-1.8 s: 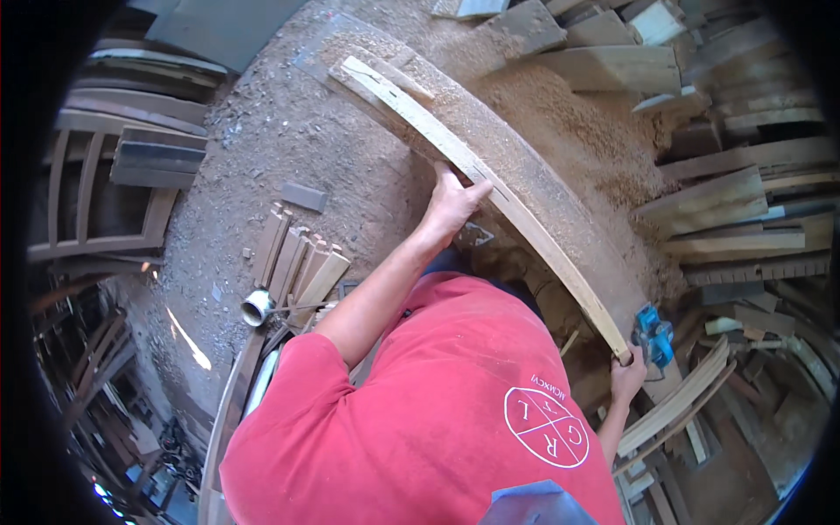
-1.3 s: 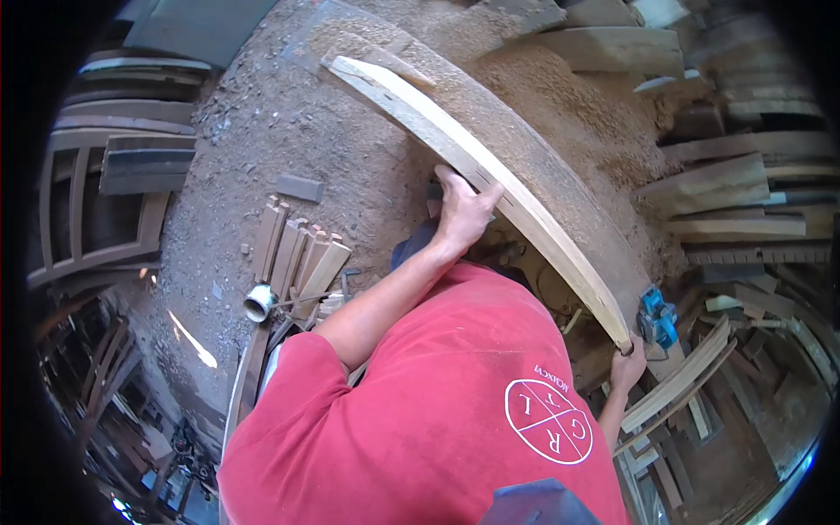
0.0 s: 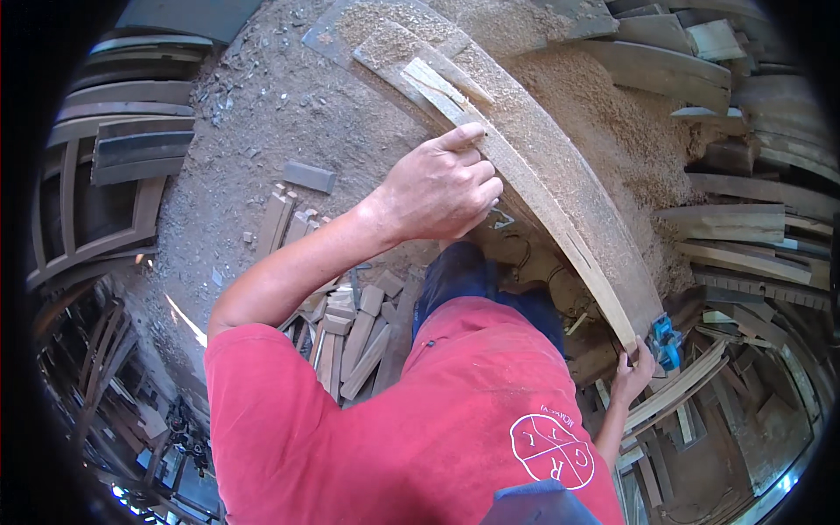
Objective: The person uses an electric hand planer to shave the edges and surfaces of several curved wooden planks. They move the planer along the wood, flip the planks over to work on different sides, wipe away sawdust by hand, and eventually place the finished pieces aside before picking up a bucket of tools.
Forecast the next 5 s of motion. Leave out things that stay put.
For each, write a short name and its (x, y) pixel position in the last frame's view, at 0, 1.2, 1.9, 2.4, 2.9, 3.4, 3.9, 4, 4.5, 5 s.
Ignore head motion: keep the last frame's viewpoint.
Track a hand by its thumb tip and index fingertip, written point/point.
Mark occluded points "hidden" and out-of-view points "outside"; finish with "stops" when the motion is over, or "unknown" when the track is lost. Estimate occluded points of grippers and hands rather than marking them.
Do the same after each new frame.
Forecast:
long pale wooden plank: (535, 194) (535, 186) (523, 196) (509, 208) (543, 210) (635, 291) (652, 343) (653, 351) (649, 344) (648, 338)
left hand: (486, 200)/(467, 195) (487, 201)/(469, 196) (462, 195)/(442, 190) (432, 209)/(425, 205) (444, 168)/(428, 167) (509, 200)/(558, 167) (572, 229)/(596, 206) (578, 236)/(596, 216) (567, 224)/(582, 208) (565, 230)/(588, 215)
right hand: (623, 353)/(639, 340) (626, 352)/(640, 339) (615, 363)/(630, 347) (595, 370)/(611, 355) (616, 356)/(632, 339) (632, 339)/(659, 326) (643, 352)/(657, 344) (645, 357)/(659, 349) (634, 351)/(648, 337) (638, 342)/(645, 334)

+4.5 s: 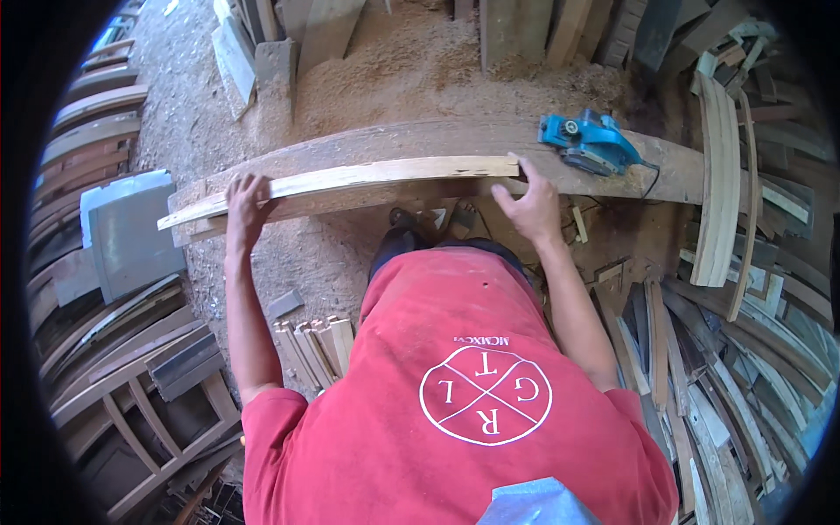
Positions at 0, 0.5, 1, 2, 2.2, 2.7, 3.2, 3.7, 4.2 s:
long pale wooden plank: (348, 181) (339, 180) (328, 182) (407, 211) stops
blue electric hand planer: (589, 142) (589, 142) (589, 142) (582, 140) (593, 138) (553, 161) (497, 162) (376, 175) (265, 194)
left hand: (278, 197)/(267, 183) (283, 200)/(273, 181) (303, 197)/(292, 154) (531, 230)/(510, 215) (540, 228)/(518, 219) (541, 208)/(517, 202) (571, 189)/(552, 166) (580, 187)/(580, 149) (465, 204)/(468, 165)
right hand: (504, 187)/(515, 157) (488, 175)/(514, 159) (496, 174)/(516, 156) (592, 139)/(591, 132) (615, 141)/(609, 123) (558, 143)/(550, 122) (507, 138)/(490, 123) (373, 147)/(357, 135) (264, 160)/(257, 155)

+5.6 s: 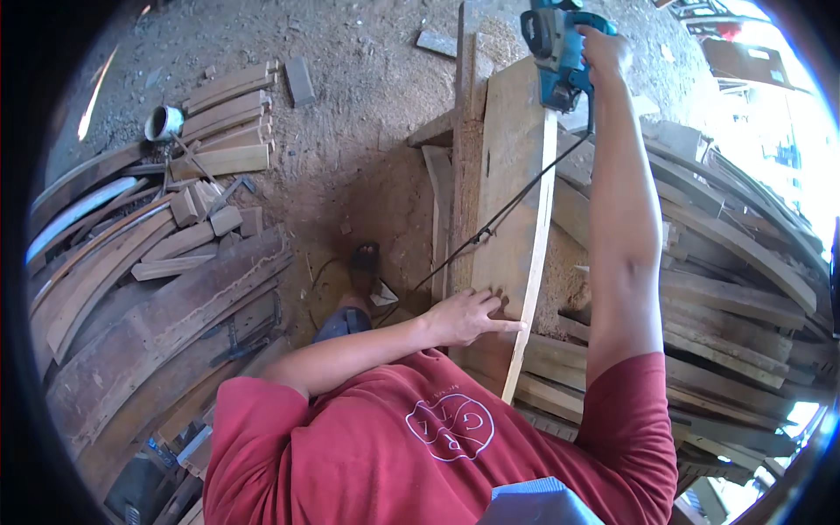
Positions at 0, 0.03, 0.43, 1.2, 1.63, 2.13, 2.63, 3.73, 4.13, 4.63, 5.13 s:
long pale wooden plank: (514, 217) (518, 222) (501, 226) (501, 226) (501, 226) (501, 226) (501, 226) hidden hidden hidden hidden
blue electric hand planer: (559, 47) (571, 54) (585, 318) (480, 418) (473, 412) (484, 436) (484, 436) hidden hidden hidden hidden
left hand: (482, 328)/(525, 327) (481, 328)/(525, 326) (354, 284)/(360, 261) (443, 377)/(454, 348) (323, 342)/(314, 323) (291, 311)/(284, 301) (253, 198)/(254, 187) outside/(304, 2) outside outside outside
right hand: (582, 36)/(589, 44) (585, 35)/(591, 43) (600, 316)/(602, 299) (476, 422)/(481, 421) (469, 420)/(475, 411) (510, 389)/(522, 377) (407, 210)/(416, 189) (457, 1)/(458, 5) (454, 54)/(453, 59) outside (602, 35)/(598, 39)

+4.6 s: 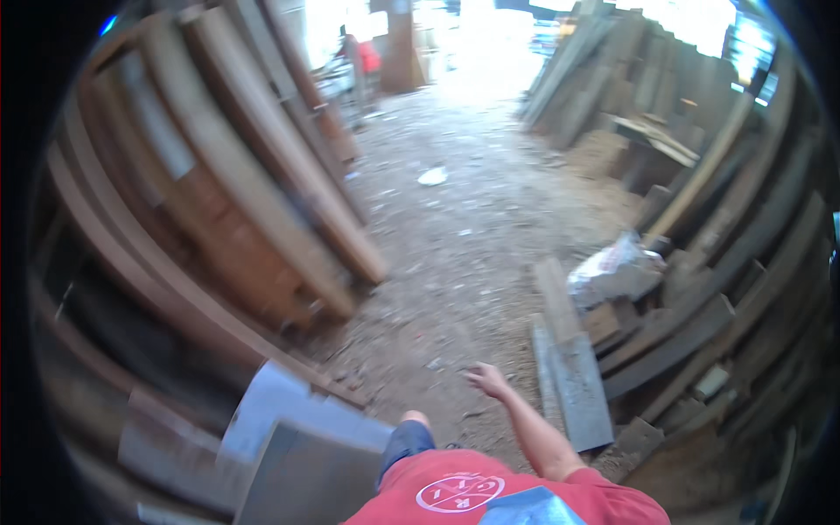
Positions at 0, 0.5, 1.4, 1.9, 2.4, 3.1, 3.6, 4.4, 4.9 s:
left hand: (369, 491)/(371, 493) (354, 306)/(352, 312) (363, 237)/(362, 246) (356, 133)/(355, 136) (364, 143)/(366, 147) (380, 82)/(380, 85) (393, 95)/(391, 100) (387, 74)/(386, 79) (389, 69)/(388, 73)
right hand: (462, 374)/(465, 371) (506, 359)/(509, 364) (438, 119)/(439, 120) (434, 153)/(436, 158) (406, 91)/(407, 93) (432, 103)/(434, 106) (433, 62)/(433, 64) (370, 52)/(369, 53) (346, 57)/(345, 55)

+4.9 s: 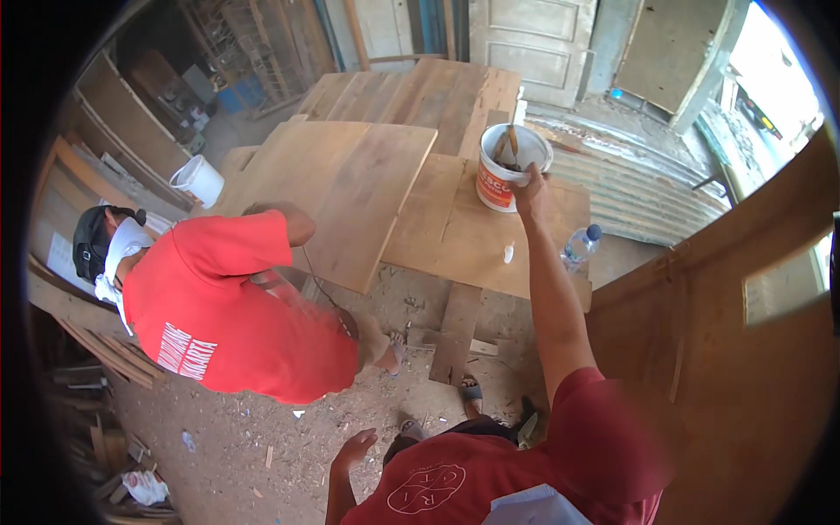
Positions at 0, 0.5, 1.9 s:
white tool bucket with orange label: (512, 168) (471, 187) (283, 517)
small white glue bottle: (509, 252) hidden (259, 429)
left hand: (374, 438)/(372, 431) (395, 386)/(388, 368) outside/(289, 522)
right hand: (505, 185)/(521, 169) (490, 235)/(502, 226) (253, 424)/(257, 401)

